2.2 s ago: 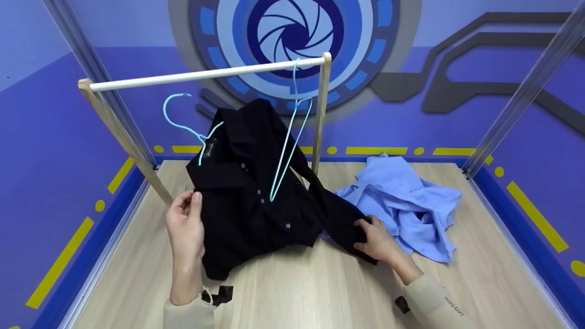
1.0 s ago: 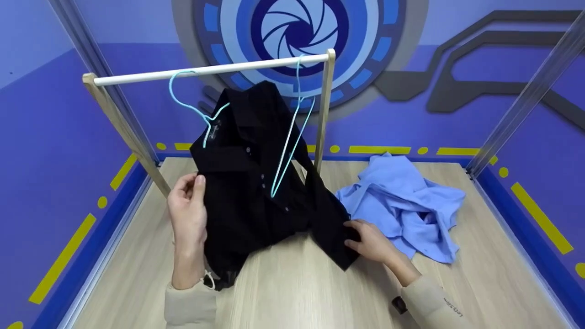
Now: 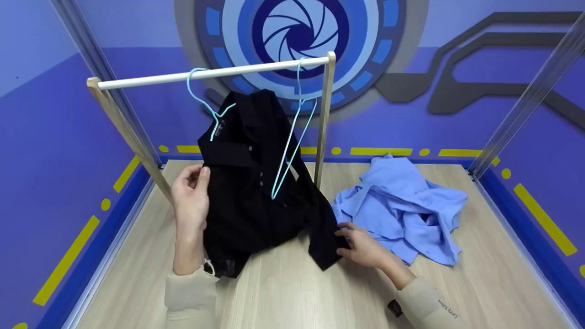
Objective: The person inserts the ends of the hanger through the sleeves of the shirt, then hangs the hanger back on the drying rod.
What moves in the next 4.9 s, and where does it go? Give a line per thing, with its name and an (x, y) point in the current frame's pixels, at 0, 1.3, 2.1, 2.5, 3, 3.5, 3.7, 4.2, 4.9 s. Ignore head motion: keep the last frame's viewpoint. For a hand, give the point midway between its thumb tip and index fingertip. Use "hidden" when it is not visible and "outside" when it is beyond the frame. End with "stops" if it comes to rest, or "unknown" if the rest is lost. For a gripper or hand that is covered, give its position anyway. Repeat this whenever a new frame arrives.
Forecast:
black shirt: (255, 184) (253, 186) (243, 186) stops
left hand: (211, 171) (200, 177) (232, 201) (250, 209) (268, 215) (279, 221) (282, 222) (286, 226) (288, 228)
right hand: (339, 244) (321, 253) (312, 252) (306, 250) (303, 251) (314, 243) (327, 234) (367, 217) (398, 201)

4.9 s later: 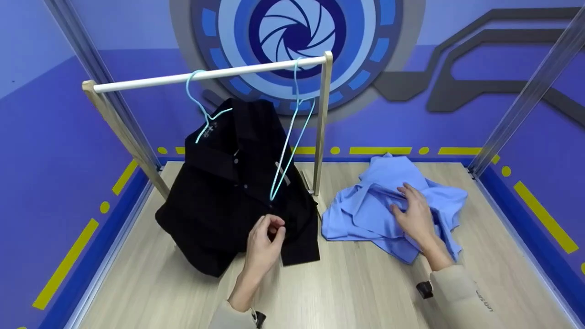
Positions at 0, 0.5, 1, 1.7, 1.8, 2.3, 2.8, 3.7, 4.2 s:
light blue shirt: (400, 206) (400, 206) (398, 207) (393, 210) (391, 211) (388, 215) (384, 219) (379, 224) (373, 228)
left hand: (287, 229) (288, 232) (291, 234) (295, 239) (296, 240) (300, 245) (307, 248) (318, 249) (321, 247)
right hand: (397, 200) (409, 209) (406, 217) (403, 224) (402, 225) (401, 228) (397, 233) (394, 242) (389, 245)

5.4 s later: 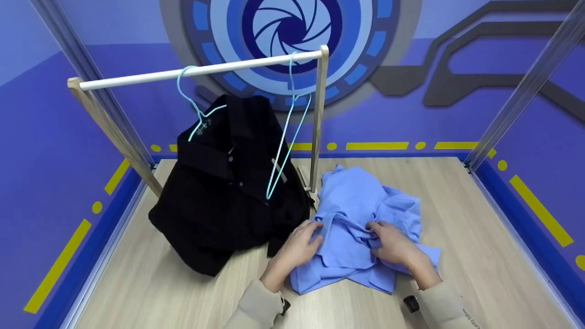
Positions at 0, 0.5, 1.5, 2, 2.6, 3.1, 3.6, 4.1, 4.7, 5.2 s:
left hand: (325, 233) (324, 228) (326, 227) (327, 228) (330, 225) (335, 228) (333, 225) (324, 213) stops
right hand: (372, 242) (377, 230) (384, 223) (385, 225) (375, 230) (363, 228) (367, 225) (366, 246) (390, 217) (400, 198)

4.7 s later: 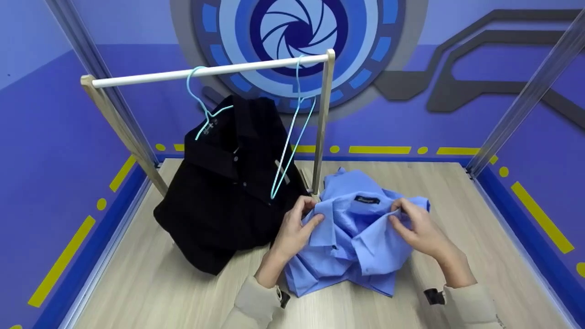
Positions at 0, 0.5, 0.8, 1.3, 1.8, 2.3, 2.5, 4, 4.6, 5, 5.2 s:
light blue shirt: (357, 232) (364, 231) (368, 229) (369, 229) (361, 223) (354, 224) (352, 224) (349, 234) stops
left hand: (323, 214) (325, 217) (323, 228) (306, 246) (285, 214) (273, 199) (272, 199) (316, 218) (311, 217) (309, 211) (310, 209)
right hand: (392, 220) (402, 201) (411, 194) (420, 189) (415, 190) (405, 194) (401, 196) (392, 202) (386, 210) stops

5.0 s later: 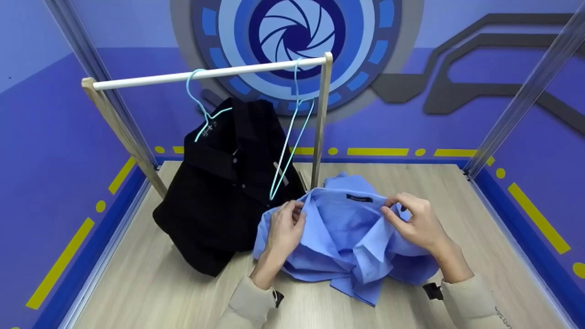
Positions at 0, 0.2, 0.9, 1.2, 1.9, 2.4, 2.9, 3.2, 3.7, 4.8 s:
left hand: (308, 212) (308, 210) (307, 204) (307, 204) (305, 203) (302, 205) (299, 208) (296, 209) (268, 192) (286, 159)
right hand: (386, 213) (388, 212) (383, 218) (384, 221) (390, 247) (392, 225) (392, 207) (392, 204) (391, 205) (393, 209)

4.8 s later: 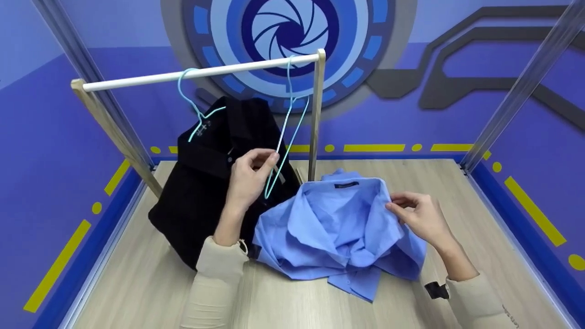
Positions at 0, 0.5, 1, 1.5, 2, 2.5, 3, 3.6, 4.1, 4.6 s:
turquoise wire hanger: (287, 134) (286, 134) (286, 135) (284, 134) (276, 133) (270, 132) (264, 140) (260, 149) (257, 155) (256, 163)
left hand: (281, 158) (280, 156) (280, 156) (275, 157) (264, 159) (258, 163) (250, 171) (237, 178) (231, 183) (226, 191)

